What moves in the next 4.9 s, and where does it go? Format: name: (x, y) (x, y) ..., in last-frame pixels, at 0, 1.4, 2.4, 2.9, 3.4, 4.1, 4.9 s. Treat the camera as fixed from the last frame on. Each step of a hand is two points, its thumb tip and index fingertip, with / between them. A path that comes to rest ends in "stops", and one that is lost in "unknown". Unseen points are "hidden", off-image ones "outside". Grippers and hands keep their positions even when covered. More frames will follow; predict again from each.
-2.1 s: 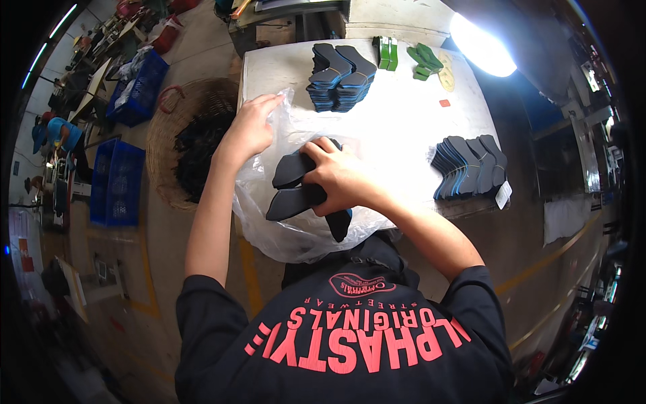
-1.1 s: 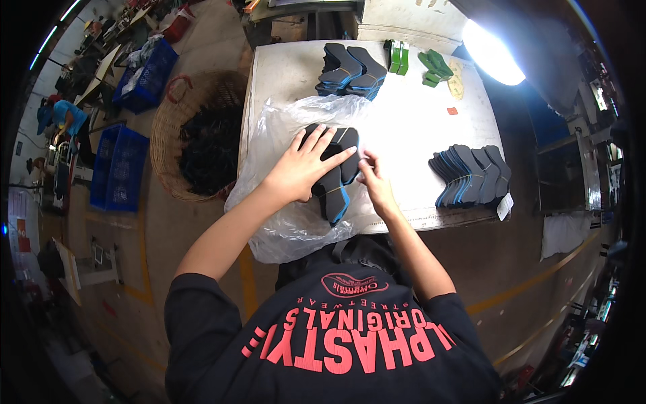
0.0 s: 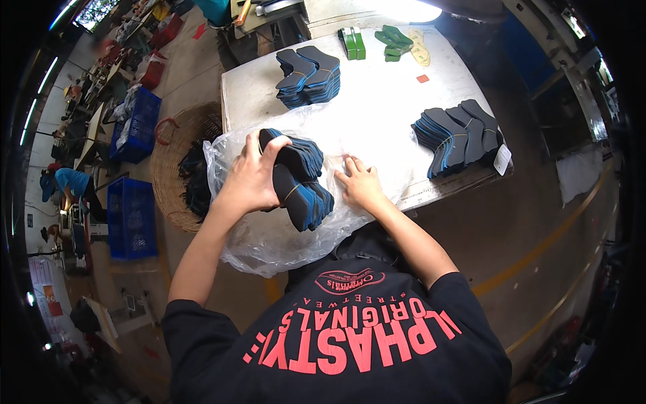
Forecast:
clear plastic bag: (303, 197) (306, 189) (294, 192) (283, 193) (284, 192) (285, 186) (283, 181)
double bundle of black and blue fabric pieces: (295, 177) (273, 173) (277, 177) (272, 179) (268, 174) (271, 172) (266, 167)
left hand: (284, 194)/(287, 139) (245, 139)/(236, 127) (234, 123)/(239, 121) (234, 138)/(238, 130) (222, 137)/(225, 129) (235, 121)/(237, 116) (235, 114)/(235, 112)
right hand: (348, 190)/(336, 170) (318, 180)/(314, 167) (278, 188)/(259, 166) (275, 167)/(251, 147) (266, 154)/(241, 148) (266, 153)/(249, 150) (271, 156)/(247, 144)

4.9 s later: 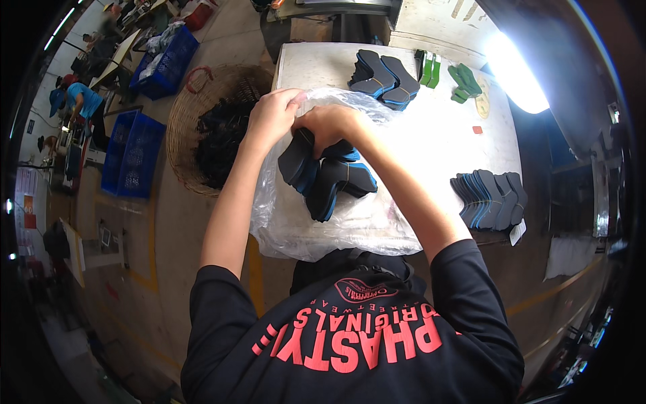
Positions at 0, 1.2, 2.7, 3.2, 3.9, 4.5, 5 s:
clear plastic bag: (328, 187) (340, 198) (354, 187) (353, 185) (340, 191) (350, 192) (341, 195)
double bundle of black and blue fabric pieces: (323, 172) (336, 190) (347, 187) stops
left hand: (301, 98)/(299, 95) (304, 162)/(318, 161) (306, 162)/(303, 163) (369, 239)/(376, 237) (347, 199)/(336, 190) (350, 217)/(340, 190) (357, 251)/(364, 238)
right hand: (321, 155)/(299, 132) (323, 167)/(319, 169) (389, 181)/(383, 173) (366, 244)/(362, 223) (374, 251)/(370, 231) (423, 239)/(421, 225) (477, 203)/(493, 189)

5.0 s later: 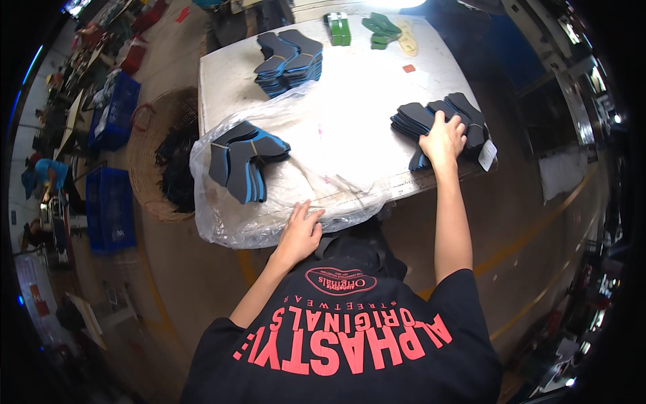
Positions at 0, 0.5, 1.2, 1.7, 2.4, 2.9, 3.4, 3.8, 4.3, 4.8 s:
bundle of black and blue fabric pieces: (419, 129) (419, 134) (278, 186) (260, 180) (265, 159) stops
bundle of black and blue fabric pieces: (449, 119) (449, 119) (449, 119) (449, 119) (449, 119) (440, 130) (415, 142) (295, 196) (302, 185) (304, 165)
left hand: (317, 226)/(320, 210) (243, 220)/(250, 203) (237, 192)/(230, 170) (240, 194)/(235, 173) (279, 188)/(275, 154) (276, 184)/(276, 154) (225, 193)/(226, 178) (255, 187)/(256, 168) (293, 202)/(294, 172) (290, 185)/(290, 158)
right hand: (427, 138)/(440, 119) (434, 138)/(435, 114) (298, 183)/(272, 175) (279, 165)/(261, 148) (340, 153)/(337, 124) (444, 130)/(469, 123) (431, 145)/(434, 112) (313, 183)/(283, 164) (358, 164)/(374, 150) (349, 183)/(350, 188)

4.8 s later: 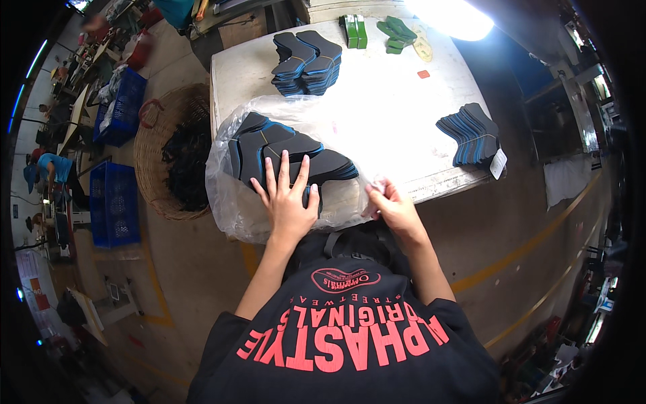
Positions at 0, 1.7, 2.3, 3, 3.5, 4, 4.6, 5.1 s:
clear plastic bag: (298, 174) (302, 168) (297, 187) (302, 205) (295, 198) (295, 196) (301, 186) (304, 177)
bundle of black and blue fabric pieces: (470, 134) (470, 134) (468, 132) (285, 147) (250, 156) (254, 145) (309, 110) (307, 107)
left hand: (307, 189)/(309, 161) (341, 218)/(351, 192) (307, 270)/(331, 242) (233, 185)/(221, 145) (209, 180)/(208, 141) (215, 163)/(211, 127) (225, 134)/(226, 105) (275, 114)/(276, 105)
right hand: (367, 188)/(368, 193) (409, 167)/(412, 153) (478, 144)/(493, 138) (332, 140)/(333, 101) (302, 176)/(285, 125) (309, 153)/(300, 110) (331, 120)/(344, 106) (325, 127)/(340, 98)

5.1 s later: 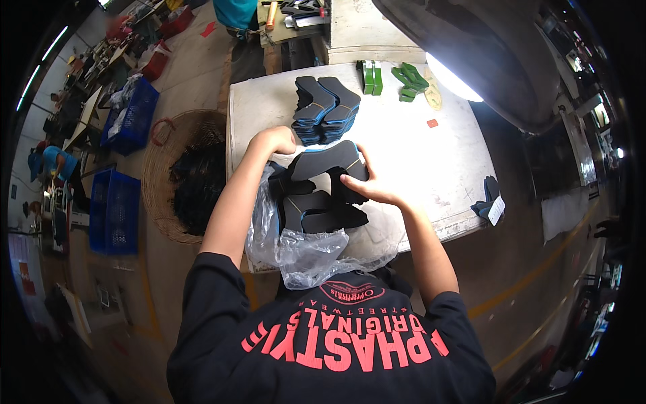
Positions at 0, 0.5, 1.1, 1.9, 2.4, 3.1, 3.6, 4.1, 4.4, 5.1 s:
clear plastic bag: (313, 217) (315, 215) (314, 212) (329, 218) (320, 215) (320, 217) (322, 212) (312, 208) stops
bundle of black and blue fabric pieces: (331, 167) (328, 149) (309, 157) (323, 162) stops
small dark fabric bundle with white tag: (490, 202) (490, 202) (490, 202) (490, 202) (490, 201) (349, 192) (327, 241) stops
left hand: (290, 156)/(291, 146) (307, 125)/(308, 126) (313, 123)/(317, 122) (315, 143)/(317, 140) (299, 136)/(300, 132) (298, 135)/(297, 131) (305, 226)/(300, 211) (247, 241)/(248, 244) (256, 235)/(263, 239) (235, 241)/(247, 241)
right hand: (341, 179)/(356, 149) (334, 156)/(356, 139) (318, 167)/(338, 146) (391, 156)/(391, 155) (487, 197)/(506, 205) (350, 183)/(355, 139) (380, 135)/(385, 129) (379, 128)/(389, 116) (368, 136)/(361, 130) (365, 162)/(373, 148)

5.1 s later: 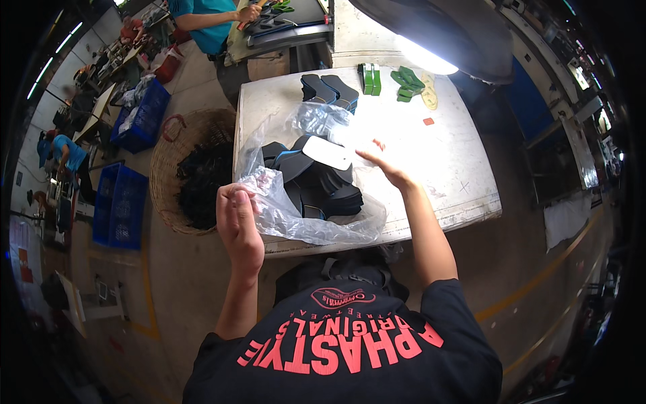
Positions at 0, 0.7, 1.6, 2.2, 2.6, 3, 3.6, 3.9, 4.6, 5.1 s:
clear plastic bag: (313, 182) (306, 196) (311, 191) (311, 192) (309, 192) (312, 190) (313, 192) (311, 193) (316, 198) (317, 198)
left hand: (236, 193)/(247, 196) (349, 183)/(341, 152) (325, 194)/(328, 167) (317, 202)/(316, 168) (319, 189)/(324, 169) (302, 181)/(306, 178) (297, 184)/(295, 187) (285, 169)/(295, 188) (270, 177)/(278, 193) (266, 183)/(271, 201)
right hand: (361, 149)/(370, 140) (327, 202)/(320, 180) (322, 181)/(327, 196) (339, 194)/(326, 190) (334, 192)/(331, 188) (341, 195)/(348, 190) (355, 176)/(348, 185) (355, 162)/(352, 186) (377, 154)/(381, 179) (388, 152)/(390, 177)

